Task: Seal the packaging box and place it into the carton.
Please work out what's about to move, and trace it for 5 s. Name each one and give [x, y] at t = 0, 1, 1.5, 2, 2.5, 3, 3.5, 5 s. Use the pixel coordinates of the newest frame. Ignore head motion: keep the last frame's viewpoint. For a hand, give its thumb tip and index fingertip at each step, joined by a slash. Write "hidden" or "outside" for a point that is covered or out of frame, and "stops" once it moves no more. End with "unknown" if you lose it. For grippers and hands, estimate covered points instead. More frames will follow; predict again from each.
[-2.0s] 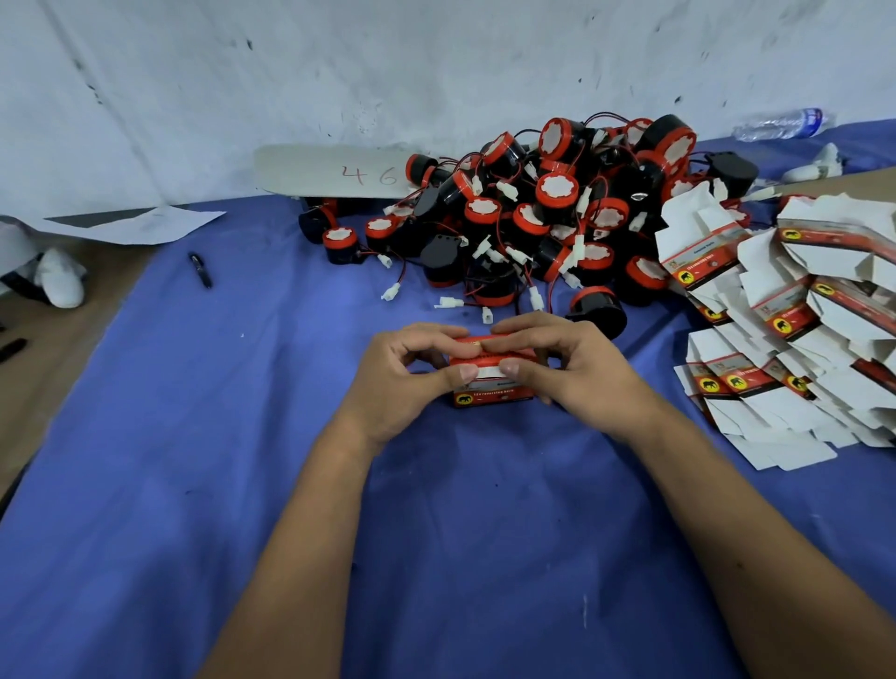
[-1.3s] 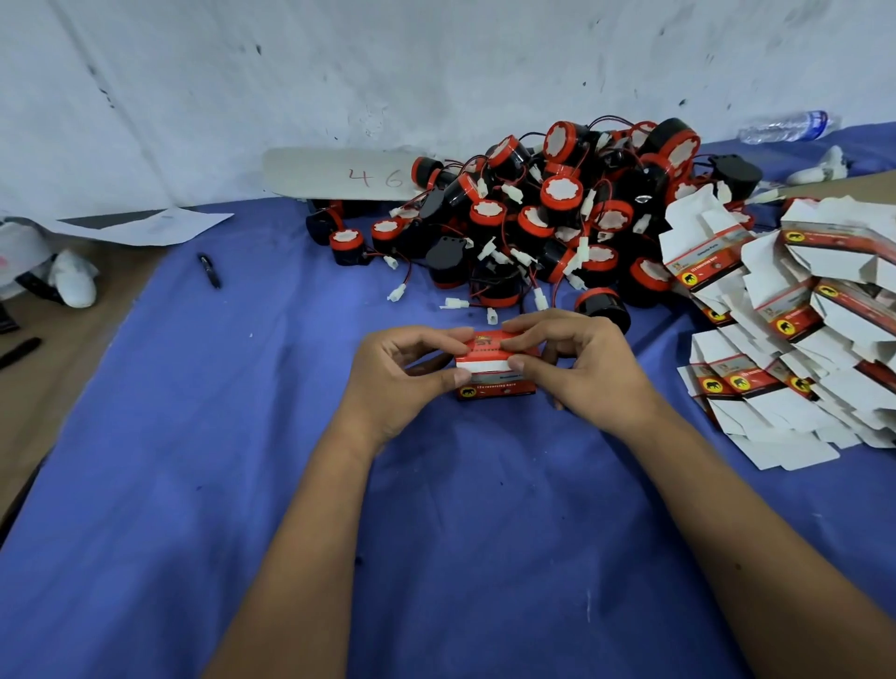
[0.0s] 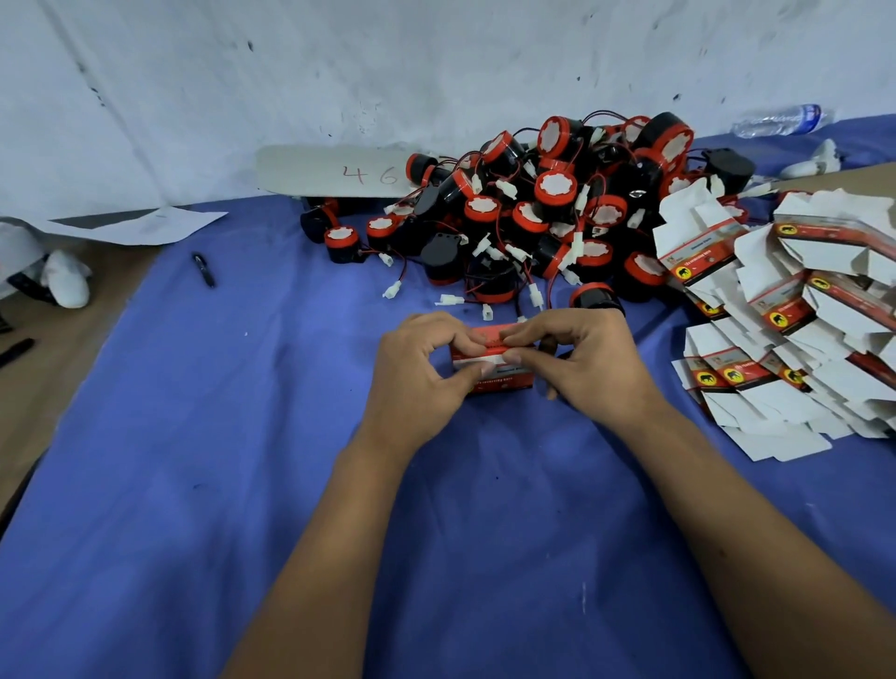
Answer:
red packaging box: [493, 360] [491, 330] [509, 343] [515, 344] [523, 344] [548, 329] [523, 336] [512, 333]
left hand: [487, 363]/[474, 358] [510, 365]/[453, 287] [511, 374]/[496, 293] [522, 377]/[506, 297] [527, 383]/[502, 287] [545, 378]/[521, 297] [504, 315]/[517, 293] [498, 311]/[508, 303]
right hand: [510, 353]/[512, 346] [502, 335]/[493, 265] [510, 307]/[497, 296] [516, 311]/[517, 306] [520, 316]/[506, 295] [524, 304]/[543, 287] [523, 312]/[527, 289] [514, 311]/[510, 305]

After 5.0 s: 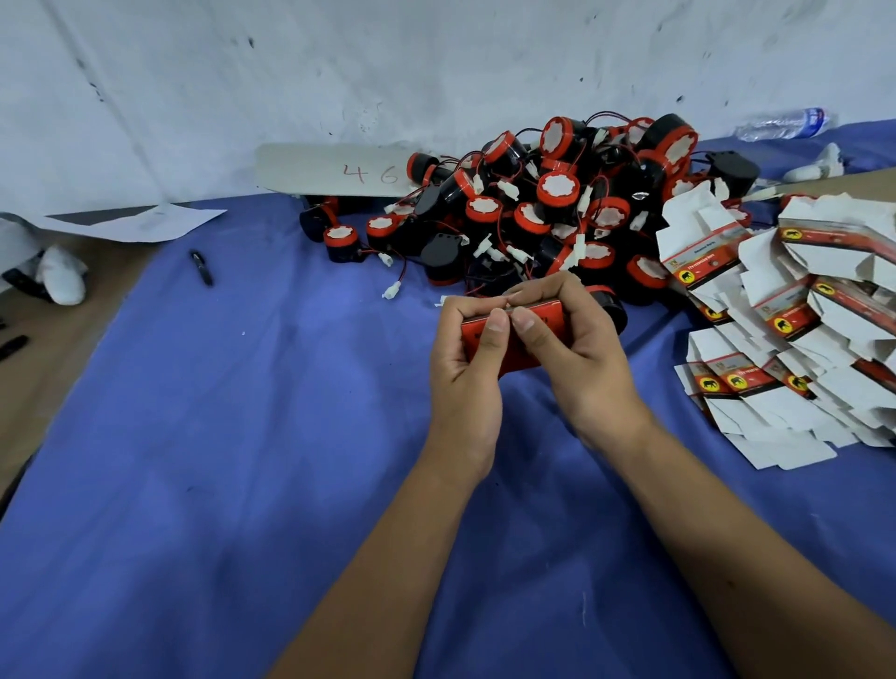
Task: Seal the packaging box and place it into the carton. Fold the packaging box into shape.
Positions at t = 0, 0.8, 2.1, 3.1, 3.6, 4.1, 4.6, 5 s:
red packaging box: [514, 336] [530, 317] [539, 347] [518, 341] outside hidden hidden hidden
left hand: [499, 313]/[510, 305] [540, 323]/[520, 295] [554, 386]/[515, 301] [488, 329]/[500, 306] outside unknown
right hand: [516, 314]/[511, 307] [537, 292]/[525, 287] [542, 311]/[517, 300] [509, 358]/[522, 314] outside unknown

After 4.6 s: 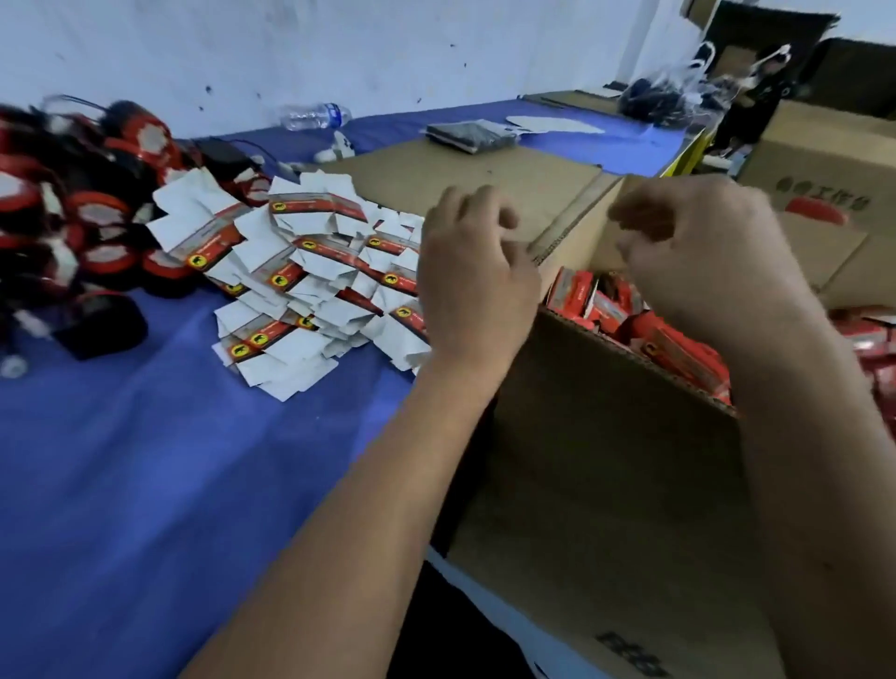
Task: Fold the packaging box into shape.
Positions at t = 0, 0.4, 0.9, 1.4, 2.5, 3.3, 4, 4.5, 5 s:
red and white folding packaging box: [406, 330] [422, 326] outside outside outside outside outside outside outside
left hand: [500, 241]/[510, 218] [441, 351]/[403, 287] outside/[76, 294] outside outside outside outside outside outside
right hand: [627, 231]/[612, 208] [411, 275]/[401, 252] [45, 349]/[32, 268] outside outside outside outside outside outside

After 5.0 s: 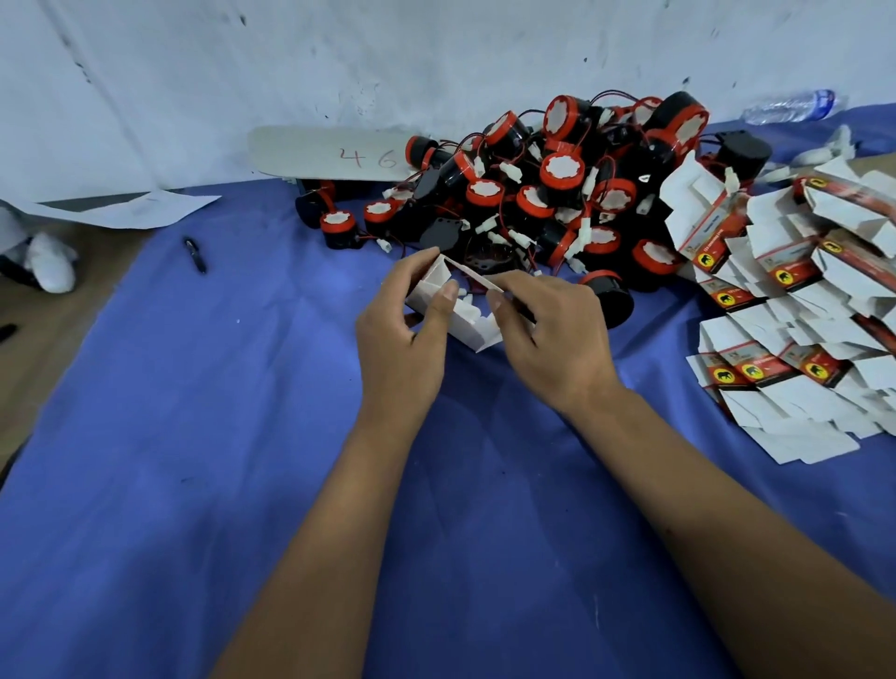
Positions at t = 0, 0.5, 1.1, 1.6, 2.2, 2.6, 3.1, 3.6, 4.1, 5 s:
red and white folding packaging box: [459, 302] [468, 296] [462, 302] [445, 308] [468, 284] [470, 299] [462, 308] [463, 291] [482, 295] [487, 296]
left hand: [445, 280]/[437, 253] [444, 290]/[434, 255] [447, 283]/[421, 212] [405, 312]/[425, 241] [475, 330]/[447, 306] [463, 288]/[434, 287] [440, 275]/[429, 274] [438, 288]/[454, 253] [482, 301]/[472, 239] [477, 315]/[483, 325]
right hand: [499, 288]/[488, 293] [504, 285]/[506, 284] [488, 298]/[467, 250] [459, 310]/[463, 283] [489, 316]/[506, 293] [508, 295]/[495, 279] [474, 311]/[466, 275] [468, 325]/[479, 260] [498, 283]/[477, 270] [477, 306]/[464, 288]

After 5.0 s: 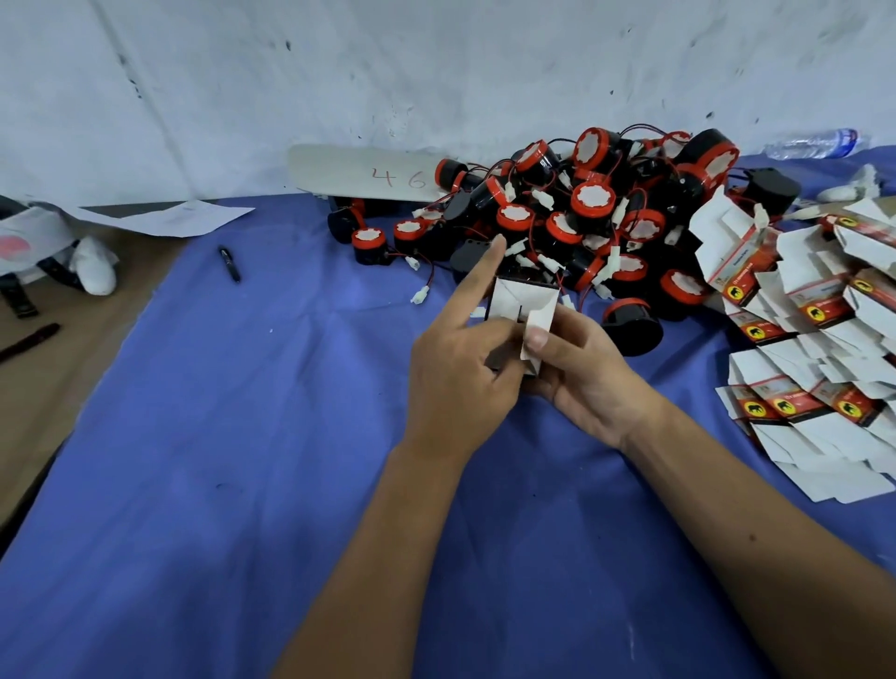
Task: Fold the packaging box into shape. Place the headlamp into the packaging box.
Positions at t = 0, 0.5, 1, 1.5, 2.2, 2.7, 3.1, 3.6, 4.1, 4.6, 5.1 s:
red and white folding packaging box: [522, 319] [538, 328] [518, 330] [515, 332] [524, 328] [546, 330] [531, 330] [510, 345] [520, 320] [514, 322] [498, 339]
left hand: [512, 337]/[518, 347] [547, 375]/[513, 263] [532, 364]/[505, 281] [524, 362]/[503, 284] [545, 374]/[510, 280] [571, 385]/[532, 283] [511, 337]/[511, 287] [467, 346]/[494, 321] [493, 317]/[488, 314] [478, 330]/[478, 284] [442, 326]/[448, 308]
right hand: [514, 329]/[499, 310] [528, 326]/[512, 319] [513, 330]/[508, 315] [526, 329]/[511, 313] [536, 338]/[534, 305] [549, 336]/[542, 303] [535, 341]/[547, 309] [511, 361]/[506, 325] [501, 361]/[503, 364] [512, 357]/[500, 367] [585, 323]/[603, 295]

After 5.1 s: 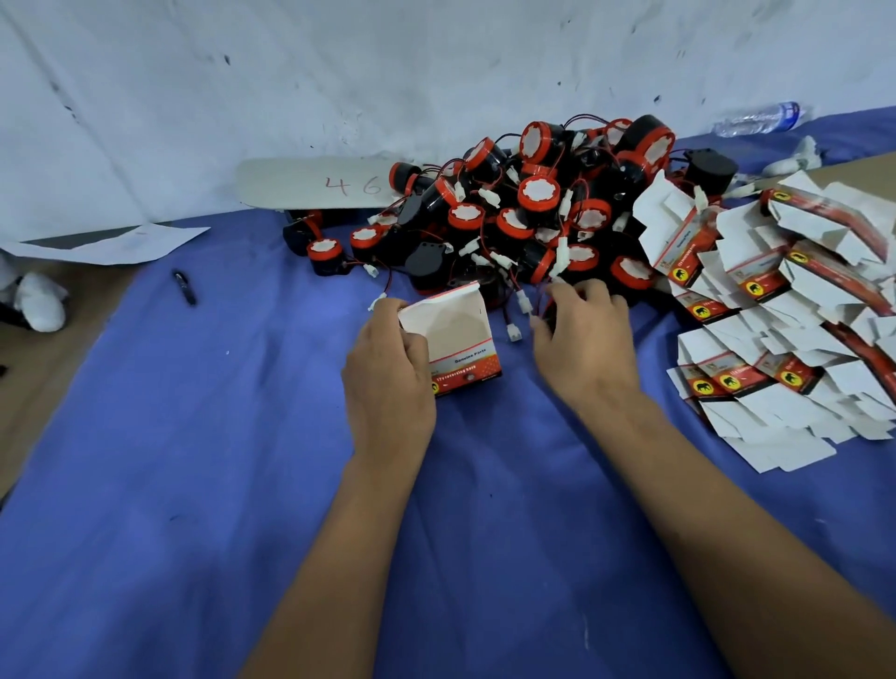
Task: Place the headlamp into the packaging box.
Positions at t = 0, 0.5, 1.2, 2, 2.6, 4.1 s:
red and white folding packaging box: [451, 343] [422, 323] [429, 331] [455, 339] [467, 341] [470, 338]
black and red headlamp: [574, 308] [485, 351] [477, 300] [470, 327] [455, 348] [464, 342]
left hand: [392, 335]/[399, 316] [381, 328]/[389, 305] [417, 339]/[407, 310] [439, 355]/[451, 308] [455, 340]/[452, 328] [449, 357]/[479, 327]
right hand: [538, 318]/[555, 288] [495, 384]/[476, 304] [465, 309]/[476, 262] [458, 340]/[474, 292] [490, 310]/[492, 297] [464, 334]/[499, 330]

